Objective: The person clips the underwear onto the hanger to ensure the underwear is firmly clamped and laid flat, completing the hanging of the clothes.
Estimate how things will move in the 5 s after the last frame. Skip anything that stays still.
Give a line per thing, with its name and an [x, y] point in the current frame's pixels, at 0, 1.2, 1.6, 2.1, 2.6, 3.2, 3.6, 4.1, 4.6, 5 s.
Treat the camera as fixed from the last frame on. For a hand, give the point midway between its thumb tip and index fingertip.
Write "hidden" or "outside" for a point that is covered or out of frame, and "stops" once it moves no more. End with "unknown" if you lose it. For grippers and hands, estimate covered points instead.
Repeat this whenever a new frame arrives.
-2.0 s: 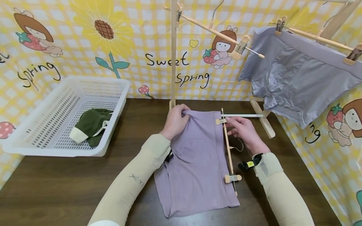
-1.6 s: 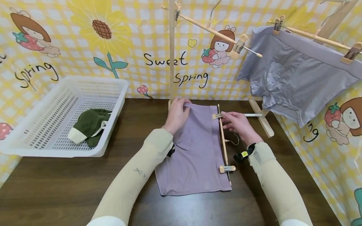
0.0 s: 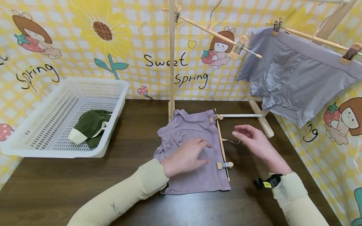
mauve boxer briefs: [188, 139] [190, 150] [189, 150] [189, 149] [189, 149] [192, 148] stops
wooden clip hanger: [221, 140] [221, 141] [222, 141] [225, 140] [226, 140] [228, 138] [230, 139] [230, 139] stops
left hand: [204, 153] [215, 187] [215, 184] [217, 182] [215, 187] [214, 179] [217, 175] [218, 174] [220, 176] [220, 172]
right hand: [227, 130] [223, 165] [226, 165] [227, 165] [232, 165] [234, 164] [235, 163] [233, 164] [230, 165] [222, 156]

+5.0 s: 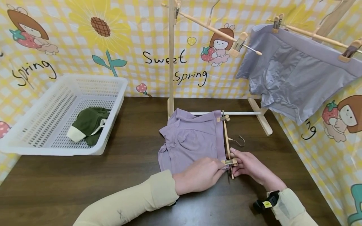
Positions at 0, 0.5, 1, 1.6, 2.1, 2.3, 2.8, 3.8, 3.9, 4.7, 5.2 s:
mauve boxer briefs: [191, 144] [193, 141] [196, 145] [202, 157] [201, 159] [201, 159] [206, 155] [243, 124] [248, 122] [263, 83] [263, 75]
wooden clip hanger: [227, 139] [226, 137] [227, 135] [227, 135] [226, 135] [227, 134] [232, 128] [257, 92] [261, 89] [278, 39] [272, 27]
left hand: [219, 170] [220, 165] [224, 172] [193, 105] [167, 53] [171, 55] [172, 59] stops
right hand: [221, 154] [222, 140] [222, 133] [221, 133] [220, 134] [220, 134] [225, 126] [248, 90] [250, 86] [268, 40] [260, 26]

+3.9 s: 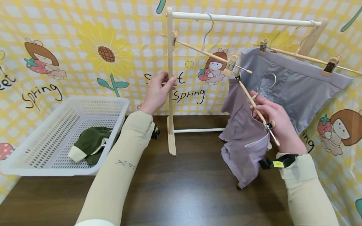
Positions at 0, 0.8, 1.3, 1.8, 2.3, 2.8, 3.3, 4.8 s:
mauve boxer briefs: [244, 135] [253, 98] [253, 91] [245, 94] [247, 92] stops
wooden clip hanger: [253, 104] [263, 59] [257, 50] [248, 54] stops
left hand: [171, 78] [171, 78] [170, 79] [171, 78] [171, 79] [171, 79] [171, 78] [160, 76]
right hand: [244, 101] [256, 60] [248, 48] [243, 52] [255, 47] [273, 39] [256, 72] [185, 129]

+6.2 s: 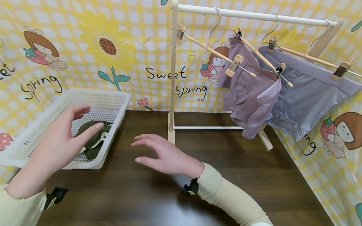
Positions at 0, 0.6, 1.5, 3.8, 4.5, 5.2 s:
green underwear with cream waistband: [95, 138] [95, 138] [95, 138] hidden [104, 102] [118, 96]
left hand: [91, 114] [82, 111] [83, 88] unknown
right hand: [130, 151] [87, 162] [84, 164] [84, 164] [85, 163] [131, 126]

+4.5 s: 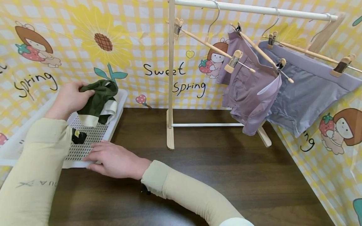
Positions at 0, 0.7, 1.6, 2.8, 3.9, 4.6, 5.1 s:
green underwear with cream waistband: [100, 100] [113, 95] [152, 140] [170, 143] [186, 143] [177, 131] [175, 176]
left hand: [89, 89] [103, 84] [126, 97] [157, 119] [169, 122] [153, 108] [157, 126]
right hand: [83, 163] [129, 124] [155, 111] [175, 110] [195, 103] [206, 109] [197, 129]

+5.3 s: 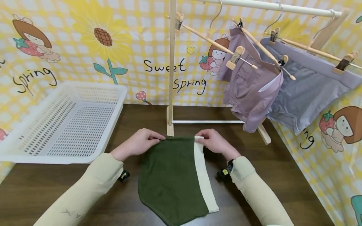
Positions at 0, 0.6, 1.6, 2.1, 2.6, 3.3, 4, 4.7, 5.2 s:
left hand: [156, 137] [166, 154] [169, 156] [165, 157] [171, 127] [166, 63] stops
right hand: [189, 137] [184, 148] [184, 155] unknown

